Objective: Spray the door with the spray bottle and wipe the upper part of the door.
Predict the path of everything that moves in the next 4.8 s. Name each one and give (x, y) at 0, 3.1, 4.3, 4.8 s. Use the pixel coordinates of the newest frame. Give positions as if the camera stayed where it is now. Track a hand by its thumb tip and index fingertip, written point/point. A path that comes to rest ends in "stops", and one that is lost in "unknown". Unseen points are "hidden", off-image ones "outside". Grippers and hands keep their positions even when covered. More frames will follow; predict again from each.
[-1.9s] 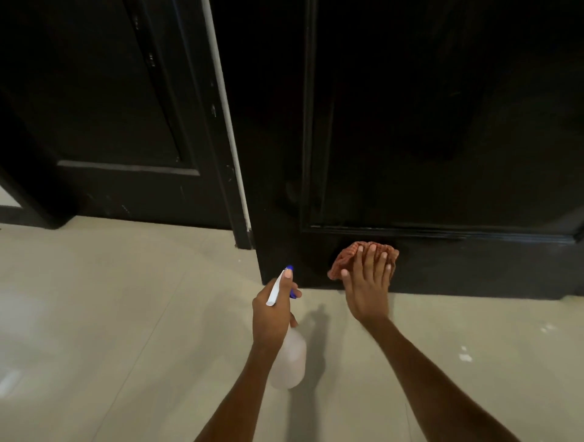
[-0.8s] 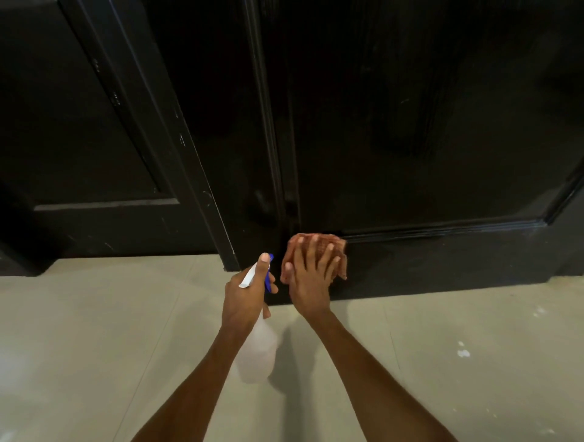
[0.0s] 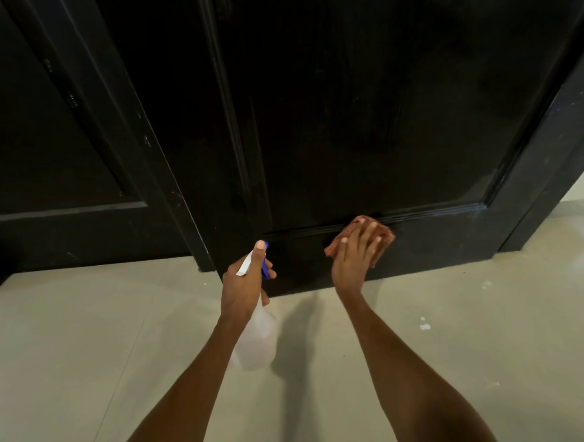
white spray bottle with blue nozzle: (255, 321) (325, 293) (363, 276) (345, 271)
red checkered cloth: (360, 237) (365, 270) hidden (394, 229)
left hand: (261, 245)/(271, 268) (340, 242)/(343, 263) (375, 223)/(377, 248) (362, 214)/(360, 240)
right hand: (340, 245)/(353, 228) (383, 251)/(399, 262) unknown

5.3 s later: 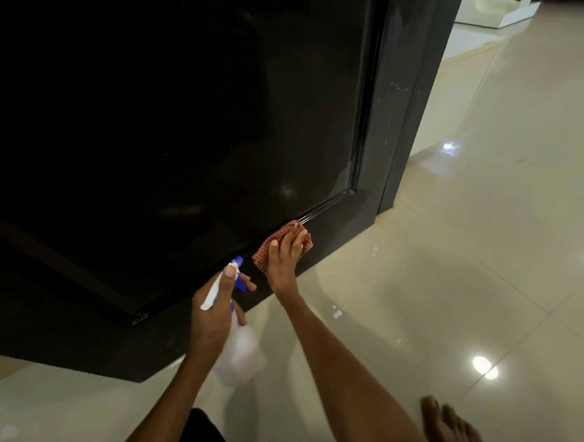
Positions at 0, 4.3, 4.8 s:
white spray bottle with blue nozzle: (236, 335) hidden (353, 123)

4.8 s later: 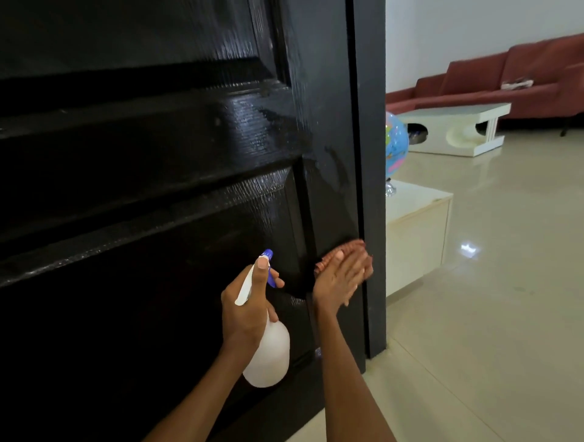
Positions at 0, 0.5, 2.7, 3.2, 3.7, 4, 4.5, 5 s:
white spray bottle with blue nozzle: (267, 333) (235, 304) hidden hidden hidden hidden hidden hidden
red checkered cloth: hidden (332, 173) outside outside outside outside outside outside
left hand: (260, 261)/(275, 277) (232, 200)/(256, 233) outside outside unknown

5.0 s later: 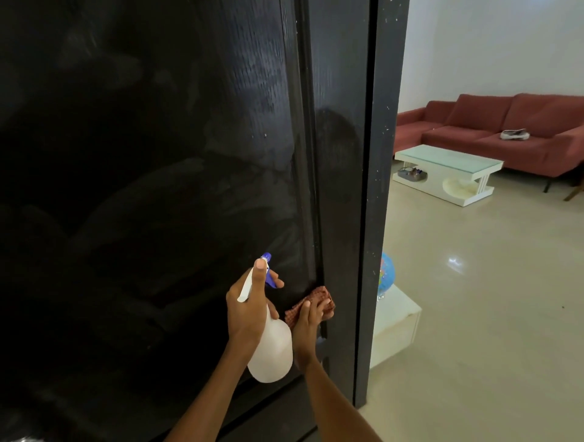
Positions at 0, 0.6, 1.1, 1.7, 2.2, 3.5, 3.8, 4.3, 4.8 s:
white spray bottle with blue nozzle: (270, 332) (237, 336) (239, 331) (256, 195) (271, 107) outside outside outside outside
red checkered cloth: (311, 306) (288, 182) (309, 278) (345, 138) outside outside outside outside outside
left hand: (260, 262)/(275, 279) (230, 259)/(250, 277) (237, 251)/(255, 269) (247, 84)/(273, 127) outside/(289, 22) outside outside outside outside
right hand: (302, 299)/(325, 297) (274, 182)/(297, 161) (292, 268)/(321, 267) (332, 144)/(356, 132) outside outside outside outside outside

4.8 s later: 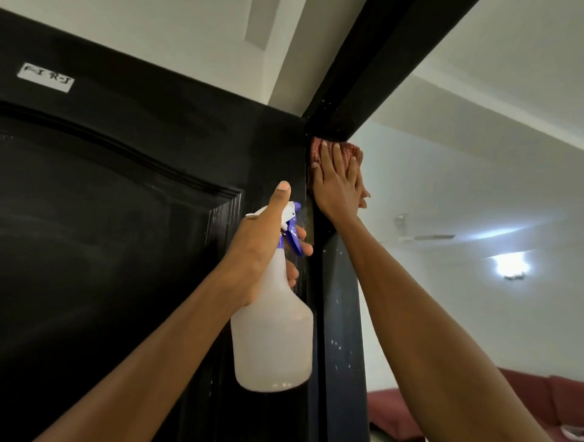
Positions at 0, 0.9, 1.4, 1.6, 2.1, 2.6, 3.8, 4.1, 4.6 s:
white spray bottle with blue nozzle: (273, 312) outside outside hidden hidden hidden hidden hidden hidden
red checkered cloth: (338, 167) (356, 421) outside outside outside outside hidden hidden hidden
left hand: (287, 185)/(303, 230) (250, 439)/outside outside outside outside unknown
right hand: (319, 166)/(329, 147) (332, 440)/(351, 398) outside outside outside outside unknown

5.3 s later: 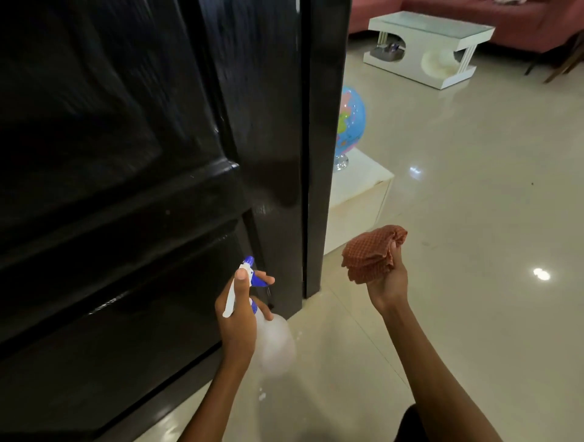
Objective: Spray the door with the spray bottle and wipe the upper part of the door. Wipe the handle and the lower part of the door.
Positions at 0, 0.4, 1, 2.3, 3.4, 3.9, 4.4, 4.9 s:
white spray bottle with blue nozzle: (271, 328) outside hidden hidden hidden hidden hidden hidden
red checkered cloth: (372, 253) (308, 283) hidden hidden hidden hidden hidden hidden
left hand: (240, 272)/(262, 278) outside unknown
right hand: (390, 245)/(373, 240) (337, 262)/(305, 249) unknown

